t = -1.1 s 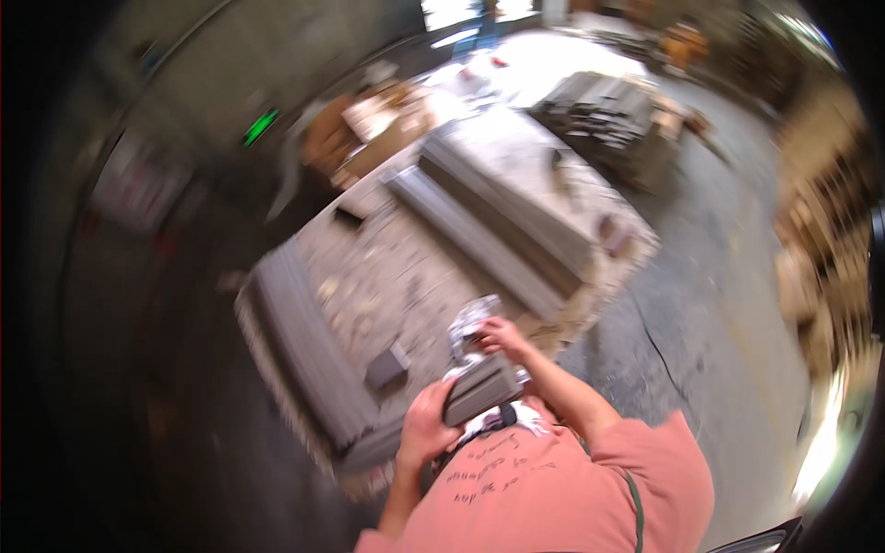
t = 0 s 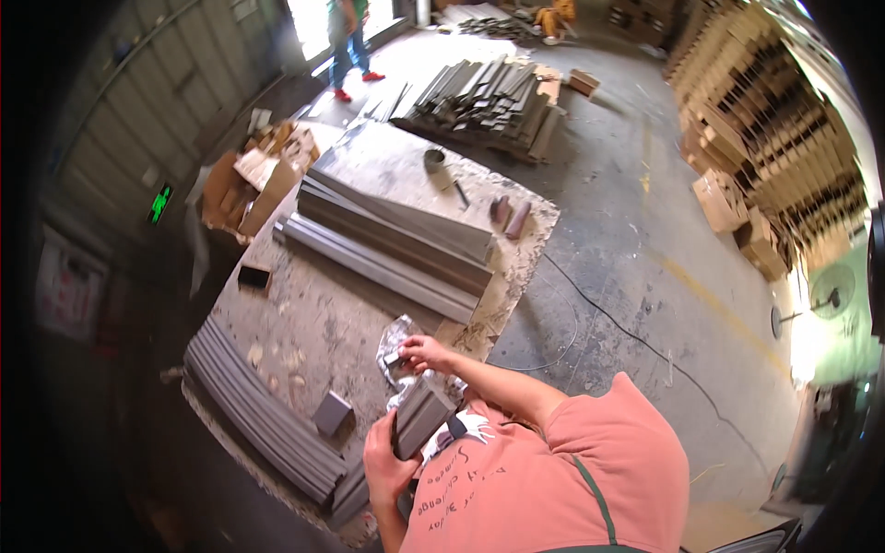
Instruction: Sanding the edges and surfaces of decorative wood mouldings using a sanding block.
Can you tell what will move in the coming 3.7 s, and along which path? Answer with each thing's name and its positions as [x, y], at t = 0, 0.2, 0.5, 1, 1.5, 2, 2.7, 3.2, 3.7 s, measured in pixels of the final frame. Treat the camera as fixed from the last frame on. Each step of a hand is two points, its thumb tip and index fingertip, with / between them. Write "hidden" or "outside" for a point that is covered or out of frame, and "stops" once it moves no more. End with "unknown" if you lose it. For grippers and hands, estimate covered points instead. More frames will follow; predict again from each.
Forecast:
small metal scraper: [394, 361] [394, 357] [395, 357] [395, 357] [395, 358] [395, 356] [342, 345] [320, 314] [440, 334]
left hand: [418, 451]/[394, 412] [418, 449]/[394, 409] [411, 444]/[390, 407] [417, 449]/[392, 408] [419, 450]/[393, 409] [419, 451]/[394, 410] [420, 449]/[391, 409] [420, 454]/[385, 417] [396, 447]/[382, 404]
right hand: [399, 351]/[398, 349] [400, 349]/[400, 346] [400, 350]/[400, 346] [399, 349]/[398, 346] [399, 349]/[399, 347] [399, 349]/[398, 346] [345, 333]/[341, 335] [324, 304]/[321, 305] [447, 336]/[446, 333]

